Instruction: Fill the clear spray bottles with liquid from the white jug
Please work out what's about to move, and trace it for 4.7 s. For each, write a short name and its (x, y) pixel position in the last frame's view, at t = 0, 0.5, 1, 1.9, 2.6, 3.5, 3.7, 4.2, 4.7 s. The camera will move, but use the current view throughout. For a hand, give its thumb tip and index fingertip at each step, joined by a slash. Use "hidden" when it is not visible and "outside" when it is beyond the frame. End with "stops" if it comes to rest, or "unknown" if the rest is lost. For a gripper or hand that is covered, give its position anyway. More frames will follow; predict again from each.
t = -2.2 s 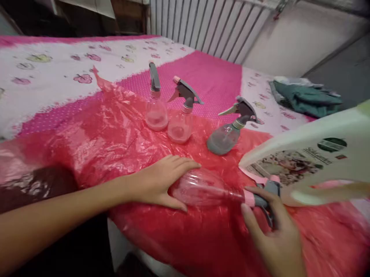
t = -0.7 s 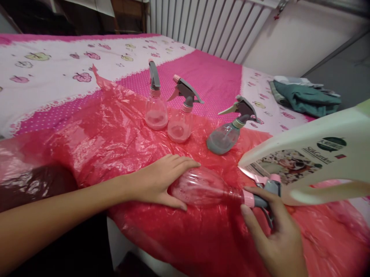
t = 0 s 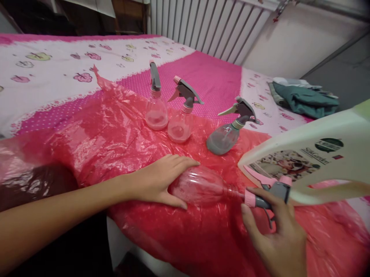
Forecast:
right hand: (246, 203)/(250, 191) (247, 203)/(253, 192) (246, 205)/(249, 193) (246, 201)/(247, 190) (244, 202)/(244, 192) (242, 202)/(246, 195) (242, 201)/(247, 194) (241, 204)/(246, 195) (241, 205)/(243, 196)

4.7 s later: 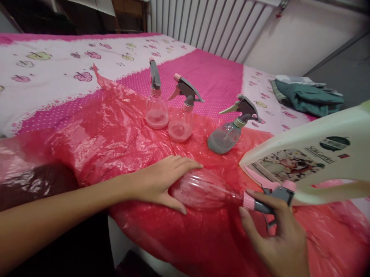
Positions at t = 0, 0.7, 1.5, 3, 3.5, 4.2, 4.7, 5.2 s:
gray and pink spray head with tube: (273, 202) (280, 203) (280, 201) (307, 213) (297, 212) (285, 210) (268, 203) (270, 202)
right hand: (242, 204)/(244, 195) (248, 204)/(254, 193) (250, 205)/(255, 194) (270, 217)/(274, 207) unknown

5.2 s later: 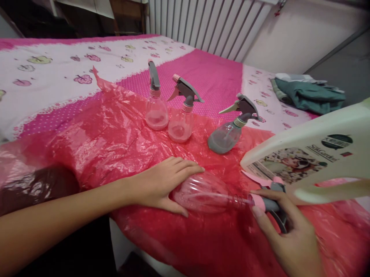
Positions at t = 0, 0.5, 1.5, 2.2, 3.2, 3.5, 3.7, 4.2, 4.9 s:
gray and pink spray head with tube: (273, 202) (273, 200) (273, 199) (270, 197) (277, 200) (277, 201) (275, 200) (283, 201) (277, 201)
left hand: (192, 215)/(205, 174) (192, 215)/(205, 172) (195, 212)/(201, 166) (194, 210)/(200, 164) (194, 212)/(203, 168) (194, 211)/(201, 167) (193, 212)/(202, 168) stops
right hand: (253, 202)/(253, 195) (251, 202)/(252, 193) (242, 202)/(251, 193) (240, 201)/(250, 191) (250, 202)/(255, 193) (248, 204)/(254, 195) (249, 204)/(253, 195) (256, 205)/(261, 197) (256, 206)/(257, 197)

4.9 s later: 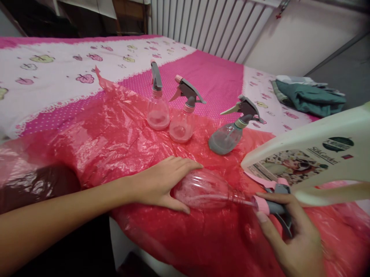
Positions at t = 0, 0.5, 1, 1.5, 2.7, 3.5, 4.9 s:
gray and pink spray head with tube: (278, 203) (281, 204) (282, 202) (291, 205) (285, 205) (285, 207) (290, 204)
right hand: (256, 207)/(257, 198) (260, 208)/(260, 200) (258, 206)/(261, 197) (257, 207)/(265, 199) (261, 208)/(263, 200) (264, 207)/(263, 201) (265, 205)/(267, 196)

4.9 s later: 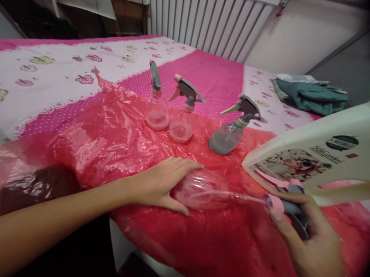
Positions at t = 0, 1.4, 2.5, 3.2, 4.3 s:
gray and pink spray head with tube: (293, 205) (283, 202) (279, 201) (288, 203) (299, 207)
right hand: (266, 206)/(269, 196) (257, 205)/(262, 196) (255, 201)/(258, 193) (262, 206)/(265, 198) (267, 208)/(274, 201)

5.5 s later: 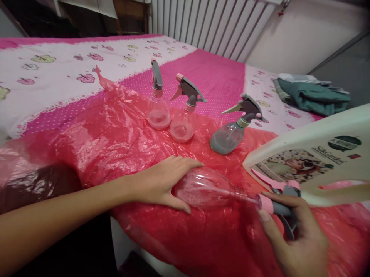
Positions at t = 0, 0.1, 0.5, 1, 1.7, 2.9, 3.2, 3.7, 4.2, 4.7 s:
gray and pink spray head with tube: (286, 205) (285, 205) (281, 205) (278, 204) (279, 204) (277, 204) (276, 204) (282, 204) (286, 204) (282, 204)
right hand: (259, 207)/(262, 199) (259, 207)/(263, 200) (258, 207)/(260, 199) (256, 205)/(256, 198) (254, 206)/(256, 197) (251, 205)/(256, 197) (254, 203)/(256, 197) stops

